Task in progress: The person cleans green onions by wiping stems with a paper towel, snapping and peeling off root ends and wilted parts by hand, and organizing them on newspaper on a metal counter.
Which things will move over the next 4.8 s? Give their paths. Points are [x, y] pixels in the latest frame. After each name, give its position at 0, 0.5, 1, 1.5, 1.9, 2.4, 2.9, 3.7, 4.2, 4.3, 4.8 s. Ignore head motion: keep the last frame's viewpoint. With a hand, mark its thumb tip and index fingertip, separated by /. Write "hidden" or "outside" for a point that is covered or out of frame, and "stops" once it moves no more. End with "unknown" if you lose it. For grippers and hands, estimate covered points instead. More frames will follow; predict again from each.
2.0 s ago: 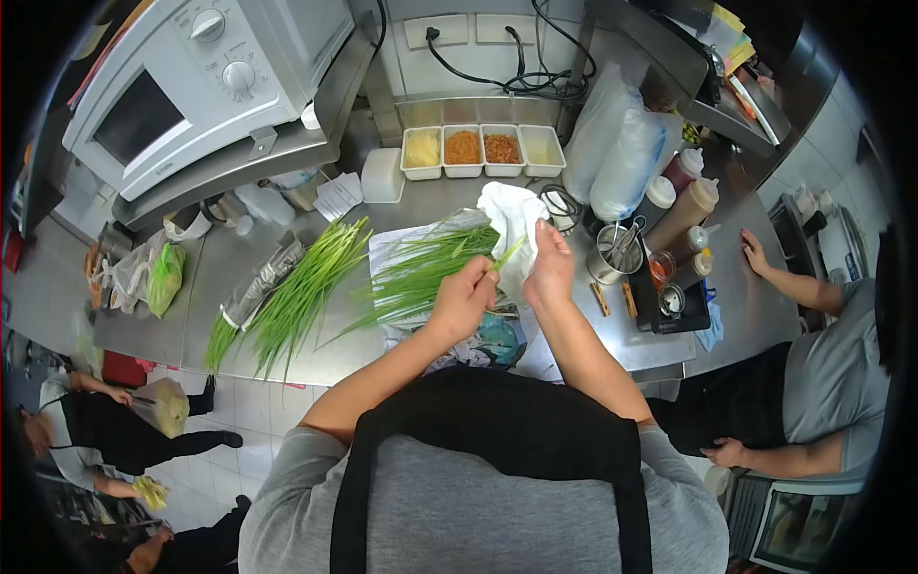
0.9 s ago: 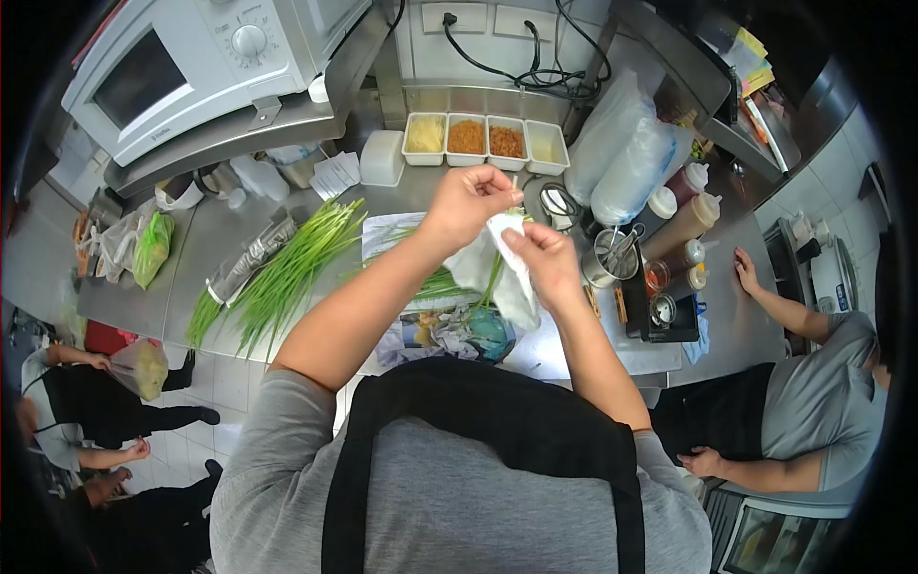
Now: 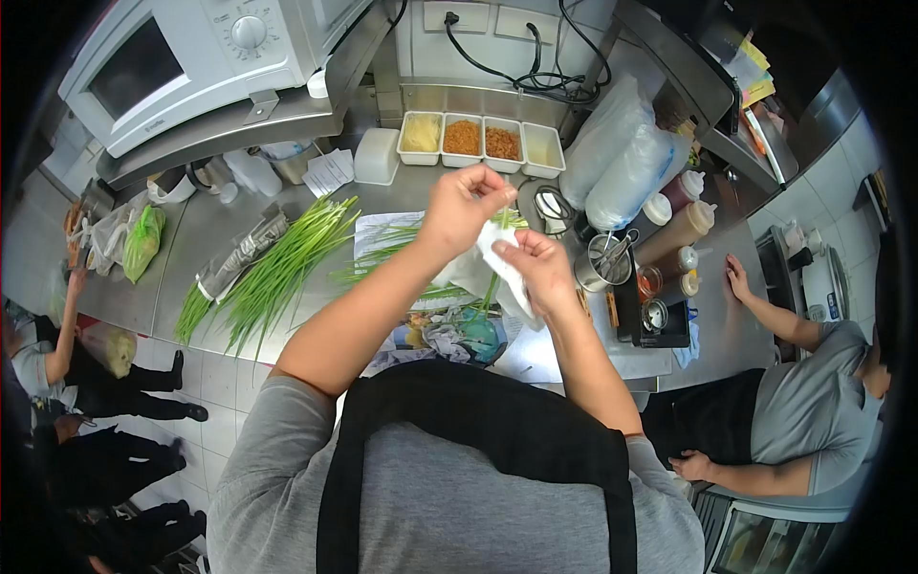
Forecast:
white paper towel: [496, 261] [491, 274] [485, 283] [484, 276] [485, 297] [510, 273] [493, 287] [537, 336] stops
green onion stalk: [501, 251] [502, 233] [493, 230] [495, 224] [463, 167] [502, 225] [499, 221] [513, 247] [486, 266] [486, 270] [493, 279]
left hand: [514, 193]/[504, 194] [499, 200]/[499, 187] [495, 195]/[493, 191] [498, 186]/[494, 186] [423, 96]/[432, 100] [506, 207]/[508, 206] [496, 189]/[501, 190] [518, 260]/[507, 233] [490, 280]/[484, 252] [493, 279]/[486, 255] [495, 289]/[490, 278]
right hand: [497, 247]/[497, 242] [497, 254]/[496, 249] [489, 262]/[489, 257] [488, 258]/[490, 259] [490, 280]/[492, 282] [513, 251]/[509, 249] [502, 266]/[505, 272] [520, 253]/[522, 230] [484, 273]/[494, 257] [484, 275]/[491, 262] [501, 288]/[505, 272]

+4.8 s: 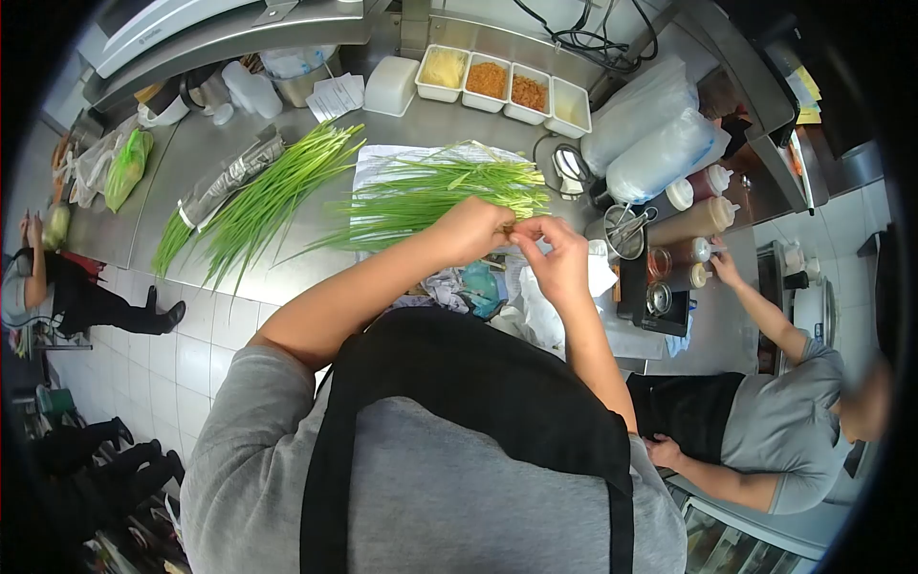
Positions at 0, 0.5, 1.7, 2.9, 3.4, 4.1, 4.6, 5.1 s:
white paper towel: [545, 304] [545, 304] [545, 304] [554, 295] [530, 300] [556, 302] [554, 305] [581, 306]
green onion stalk: [509, 231] [501, 232] [477, 208] hidden hidden hidden hidden hidden
loose pile of green onions: [438, 195] [438, 195] [438, 195] [453, 196] [454, 196] [454, 200] [457, 205] [453, 215]
left hand: [509, 242]/[505, 229] [497, 244]/[497, 235] [471, 230]/[477, 221] [475, 216]/[482, 202] [483, 209]/[489, 198] [477, 206]/[480, 196] [473, 245]/[472, 237] [487, 239]/[488, 233]
right hand: [517, 242]/[524, 226] [517, 241]/[518, 232] [559, 264]/[560, 256] [587, 291]/[600, 285] [533, 319]/[542, 299] [582, 305]/[584, 300] [580, 310]/[584, 304] [592, 305]/[595, 304]

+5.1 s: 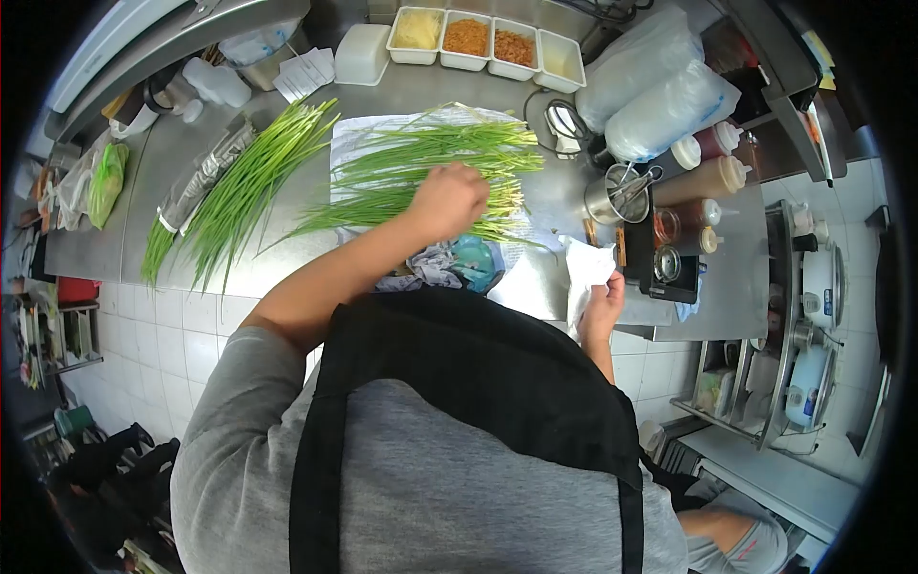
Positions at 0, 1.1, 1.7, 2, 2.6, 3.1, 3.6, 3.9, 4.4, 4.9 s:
white paper towel: [584, 276] [619, 203] [531, 167] [555, 151] [587, 149] [525, 162] [532, 174] [506, 186] [518, 230] [552, 219]
green onion stalk: [480, 191] [479, 57] [488, 141] [512, 147] [499, 134] [472, 149] [470, 101] [473, 96] [416, 52] [232, 141]
left hand: [477, 209]/[477, 202] [473, 65]/[476, 44] [492, 146]/[498, 126] [494, 154]/[494, 151] [482, 150]/[484, 148] [464, 175]/[460, 169] [446, 132]/[441, 114] [470, 88]/[465, 77] outside [259, 109]/[263, 91]
right hand: [596, 273]/[599, 271] [637, 212]/[639, 204] [549, 126]/[539, 117] [576, 123]/[571, 115] [616, 120]/[607, 108] [551, 122]/[558, 113] [522, 132]/[522, 110] [502, 155]/[503, 137] [504, 204]/[514, 190] [562, 182]/[555, 170]

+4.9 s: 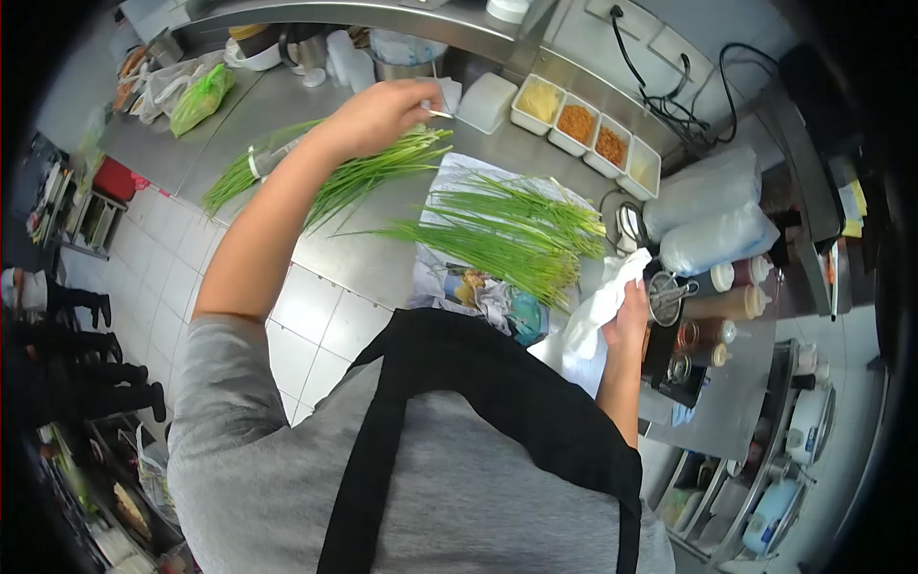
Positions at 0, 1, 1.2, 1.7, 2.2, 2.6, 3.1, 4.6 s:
white paper towel: [605, 301] [629, 357] [626, 353] [618, 356] [618, 355] [616, 352] [616, 351] [627, 275]
loose pile of green onions: [505, 234] [505, 234] [520, 239] [522, 239] [524, 237] [525, 238] [527, 237] [511, 233]
left hand: [424, 113]/[432, 100] [531, 237]/[540, 229] [532, 249]/[544, 248] [551, 240]/[557, 237] [545, 229]/[556, 219] [530, 237]/[548, 228] [544, 248]/[546, 242] [551, 233]/[546, 232]
right hand: [622, 274]/[618, 262] [652, 332]/[647, 318] [649, 331]/[640, 316] [643, 332]/[633, 318] [641, 332]/[636, 315] [641, 331]/[633, 316] [637, 331]/[630, 316] [647, 256]/[641, 247]

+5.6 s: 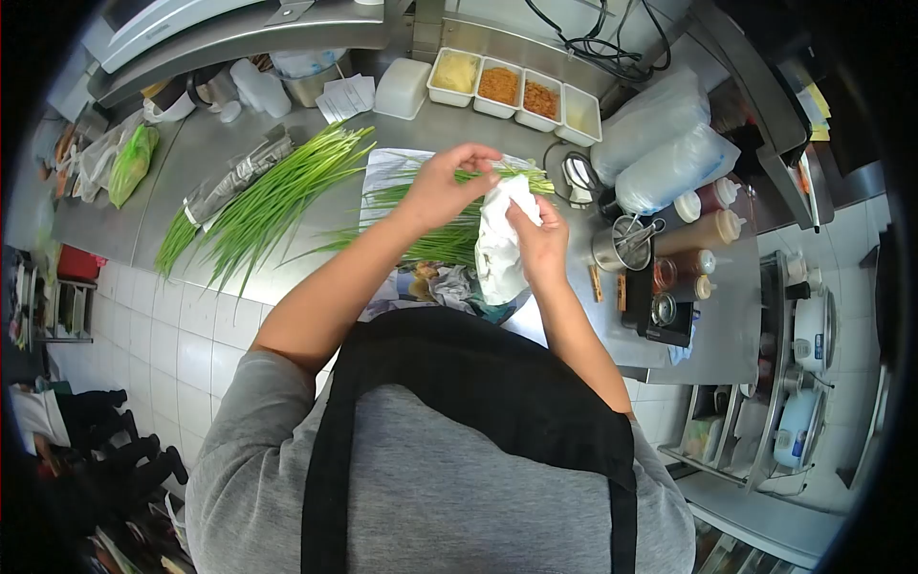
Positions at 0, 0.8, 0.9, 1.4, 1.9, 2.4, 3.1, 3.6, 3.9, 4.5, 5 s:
white paper towel: [502, 237] [505, 232] [517, 233] [561, 272] [603, 290] [600, 320] [597, 328] [598, 335] [600, 334] [600, 334] [530, 268]
green onion stalk: [488, 178] [293, 73] [188, 104] [293, 147] hidden hidden hidden hidden hidden hidden hidden
loose pile of green onions: [442, 218] [442, 218] [442, 218] [442, 218] [442, 218] [482, 206] [468, 201] [471, 211] stops
left hand: [499, 183]/[500, 171] outside unknown
right hand: [507, 204]/[508, 197] [502, 212]/[512, 203] [527, 203]/[535, 193] [560, 234]/[544, 216] [630, 266]/[610, 252] [621, 291]/[602, 283] [602, 299]/[602, 292] [604, 311]/[595, 298] [606, 310]/[594, 299] [609, 313]/[595, 299] [556, 241]/[553, 227]

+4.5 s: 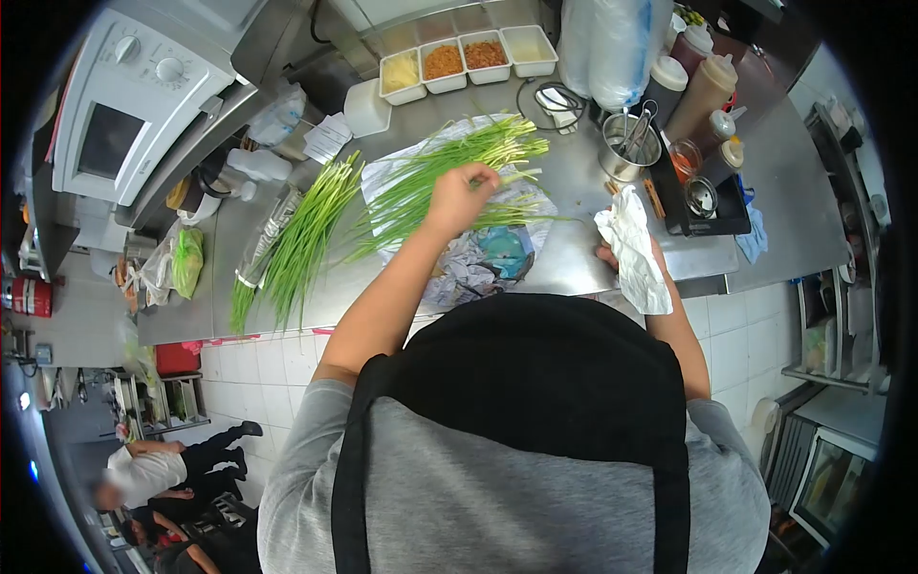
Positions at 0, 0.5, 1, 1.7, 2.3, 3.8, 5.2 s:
white paper towel: [633, 248] [507, 203] [553, 139] [501, 180] [507, 174] [592, 217] [517, 188]
green onion stalk: [498, 181] [489, 164] [433, 180] [447, 173] [384, 205] hidden hidden
green onion stalk: hidden hidden hidden hidden hidden [478, 200] [486, 178]
left hand: [495, 183]/[493, 182] [494, 169]/[495, 167] [426, 187]/[430, 182] [444, 184]/[447, 180] [388, 195]/[399, 188] [469, 202]/[468, 200] [481, 193]/[478, 187]
right hand: [632, 220]/[612, 212] [515, 165]/[513, 155] [566, 106]/[552, 104] [506, 144]/[501, 136] [499, 140]/[494, 126] [590, 183]/[573, 170] [501, 171]/[507, 162]

